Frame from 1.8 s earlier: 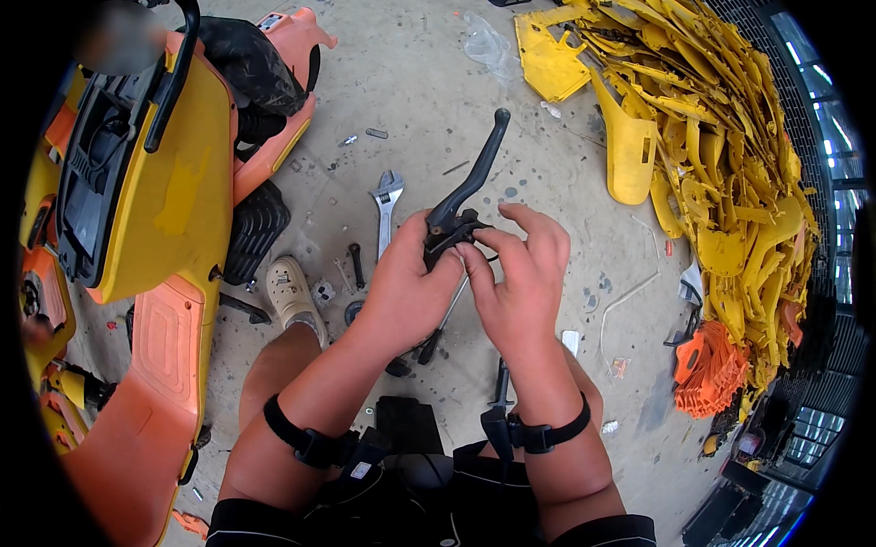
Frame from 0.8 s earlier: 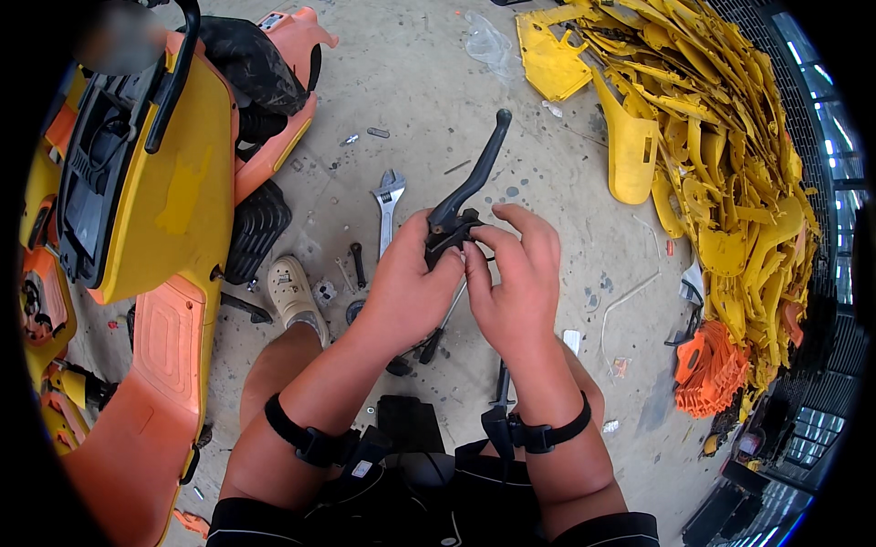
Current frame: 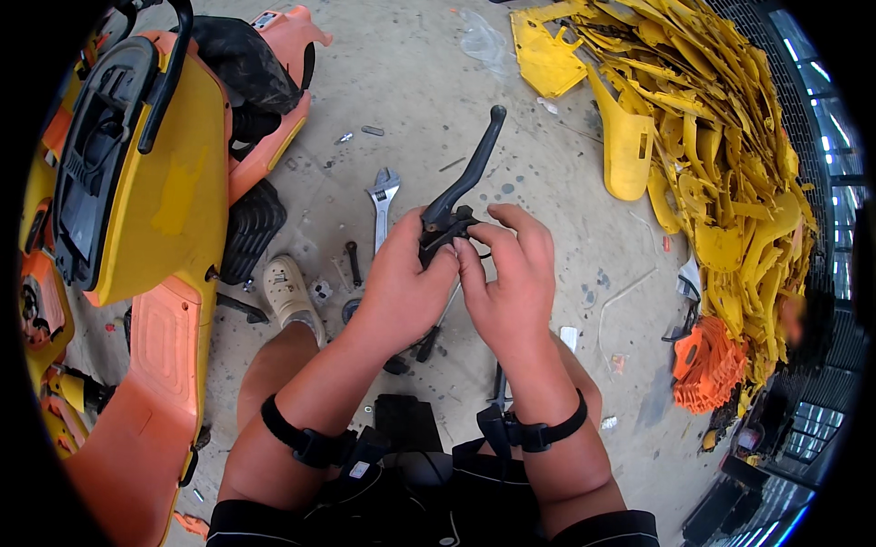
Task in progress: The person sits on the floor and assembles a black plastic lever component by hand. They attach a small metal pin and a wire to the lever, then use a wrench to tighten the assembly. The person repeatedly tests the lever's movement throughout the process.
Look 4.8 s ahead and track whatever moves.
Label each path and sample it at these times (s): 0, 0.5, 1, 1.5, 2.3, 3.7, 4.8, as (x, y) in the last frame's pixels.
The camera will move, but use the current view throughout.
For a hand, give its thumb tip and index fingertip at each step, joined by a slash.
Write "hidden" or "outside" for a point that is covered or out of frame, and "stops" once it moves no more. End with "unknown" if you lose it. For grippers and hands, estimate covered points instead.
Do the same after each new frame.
left hand: (449, 248)/(449, 222) (449, 250)/(447, 223) (449, 251)/(446, 221) (448, 249)/(443, 216) (446, 255)/(443, 214) (464, 237)/(449, 197) (455, 238)/(447, 195)
right hand: (467, 246)/(479, 229) (468, 248)/(479, 233) (469, 248)/(479, 235) (471, 250)/(479, 239) (471, 239)/(466, 250) (472, 225)/(479, 220) (476, 226)/(472, 229)

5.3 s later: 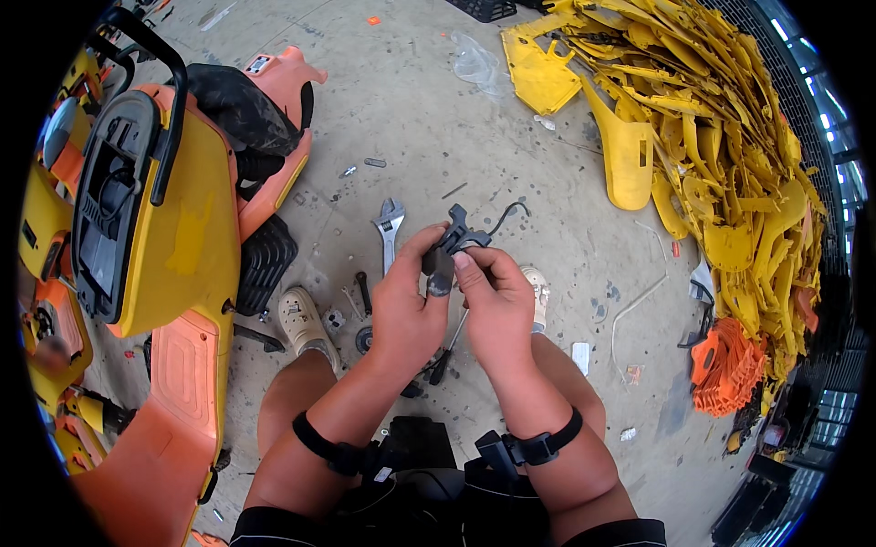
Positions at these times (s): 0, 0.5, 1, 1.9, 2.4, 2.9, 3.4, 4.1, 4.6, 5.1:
black brake lever with wire: (450, 246) (413, 233) (434, 245) (442, 248) (439, 253) (440, 257) (436, 254) (423, 235) stops
left hand: (443, 267)/(440, 229) (426, 251)/(418, 226) (440, 261)/(438, 253) (418, 246)/(434, 254) (406, 241)/(437, 255) (408, 241)/(443, 258) (410, 242)/(435, 255) (394, 218)/(414, 214) (394, 218)/(415, 215) (392, 218)/(413, 222)
right hand: (458, 260)/(459, 258) (455, 260)/(453, 257) (465, 278)/(475, 245) (479, 257)/(463, 249) (488, 252)/(471, 245) (486, 255)/(474, 252) (480, 246)/(470, 246) (458, 251)/(456, 241) stops

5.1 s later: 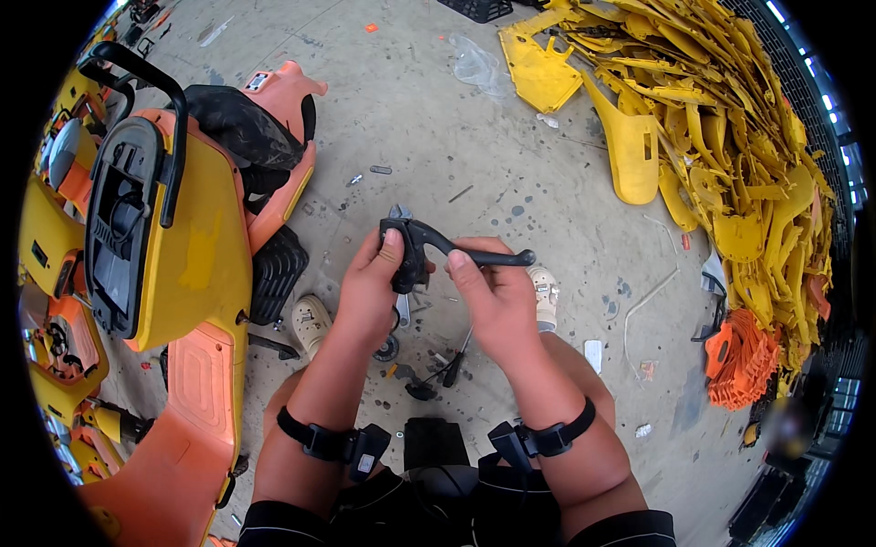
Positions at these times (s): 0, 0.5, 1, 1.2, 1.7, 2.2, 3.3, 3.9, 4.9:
black brake lever with wire: (419, 243) (415, 241) (398, 251) (385, 253) (392, 252) (407, 254) (405, 255) (402, 252) (411, 254)
left hand: (393, 228)/(415, 231) (389, 227)/(410, 221) (347, 219)/(385, 198) (339, 223)/(386, 197) (345, 222)/(385, 203) (364, 231)/(400, 209) (372, 234)/(402, 219) (368, 231)/(399, 222) (386, 225)/(421, 245)
right hand: (455, 259)/(454, 251) (452, 263)/(451, 254) (426, 316)/(430, 275) (419, 328)/(423, 284) (431, 316)/(428, 283) (454, 308)/(444, 286) (450, 300)/(440, 284) (444, 293)/(433, 280) (486, 244)/(455, 265)

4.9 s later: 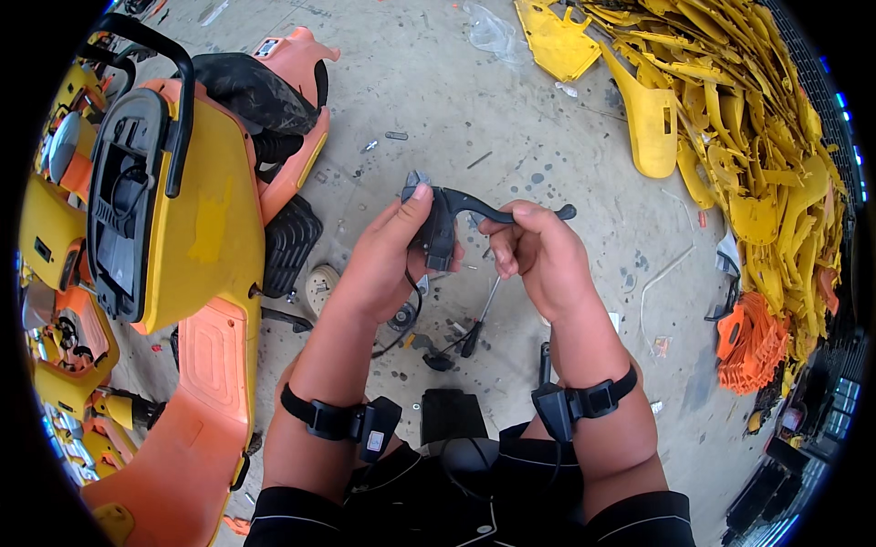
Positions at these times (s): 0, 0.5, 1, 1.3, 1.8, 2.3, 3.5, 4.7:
black brake lever with wire: (443, 216) (419, 212) (421, 228) (413, 229) (408, 245) (382, 264) (410, 179) (443, 220)
small metal hex key: (489, 249) (489, 249) (489, 249) (489, 249) (489, 249) (505, 226) (474, 190) (387, 312)
left hand: (417, 185)/(453, 207) (358, 154)/(457, 182) (397, 187)/(452, 201) (386, 196)/(436, 199) (375, 218)/(422, 222) (354, 245)/(389, 256) (367, 146)/(416, 148) (407, 196)/(433, 191)
right hand: (524, 206)/(489, 229) (498, 186)/(472, 219) (490, 198)/(468, 223) (508, 192)/(483, 210) (490, 328)/(486, 332) (485, 257)/(493, 263) (524, 177)/(522, 180) (481, 227)/(475, 225)

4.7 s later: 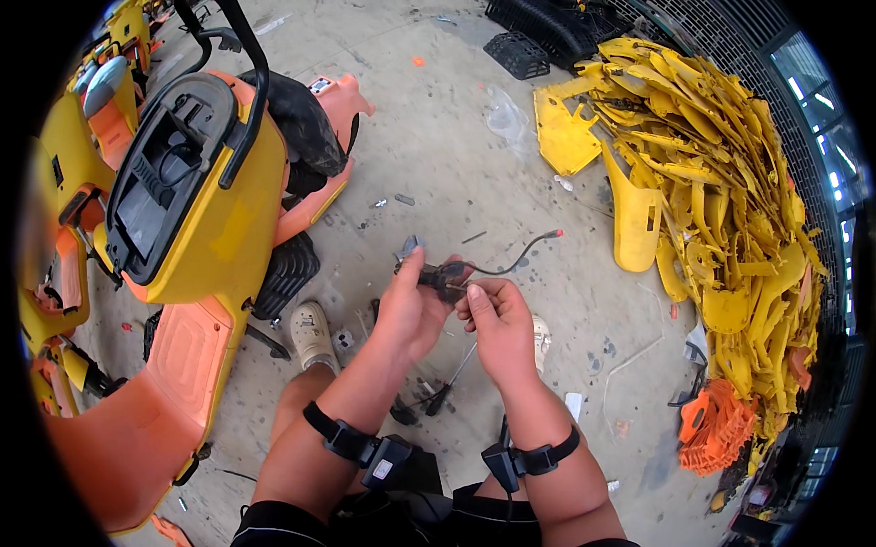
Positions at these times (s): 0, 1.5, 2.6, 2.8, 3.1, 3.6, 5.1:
small metal hex key: (457, 287) (516, 269) (512, 261) (516, 269) (522, 280) (526, 284) hidden
left hand: (417, 253)/(438, 254) (393, 241)/(448, 249) (398, 245)/(445, 240) (398, 248)/(444, 243) (403, 255)/(436, 243) (450, 293)/(440, 244) (423, 278)/(437, 253)
right hand: (474, 289)/(469, 287) (462, 272)/(449, 278) (458, 286)/(464, 278) (458, 289)/(463, 280) (457, 292)/(456, 285) (462, 288)/(453, 283) (476, 271)/(453, 286)

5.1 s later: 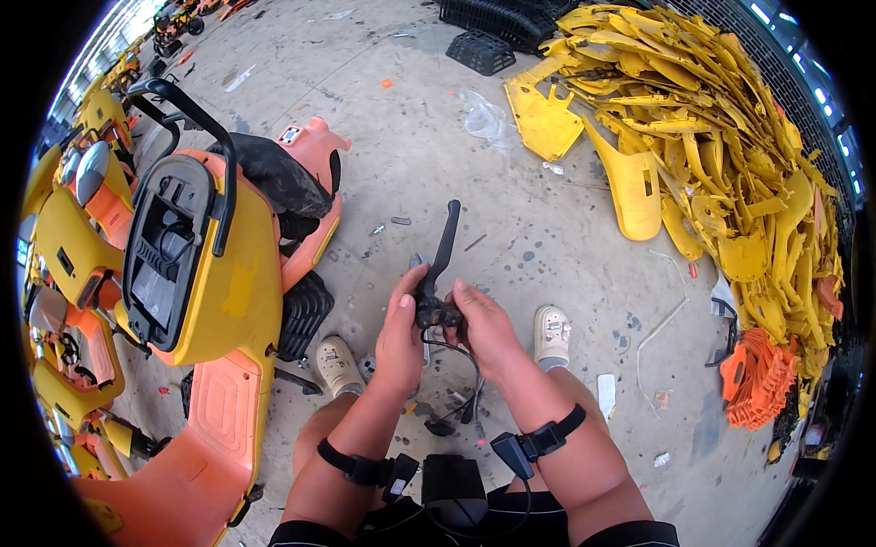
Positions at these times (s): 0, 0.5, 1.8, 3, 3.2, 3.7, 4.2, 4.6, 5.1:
black brake lever with wire: (433, 301) (456, 307) (446, 299) (444, 277) (447, 281) (442, 297) (428, 306) (437, 312) (411, 295)
left hand: (408, 299)/(421, 271) (446, 300)/(441, 274) (452, 284)/(437, 290) (435, 270)/(446, 256) (438, 272)/(445, 262) (435, 288)/(447, 277) (421, 290)/(431, 276) (435, 290)/(449, 282) (392, 271)/(405, 266)
right hand: (459, 281)/(442, 300) (481, 282)/(470, 301) (453, 282)/(445, 286) (456, 247)/(438, 260) (457, 253)/(441, 266) (458, 260)/(437, 276) (447, 284)/(436, 289) (454, 290)/(443, 298) (467, 291)/(449, 290)

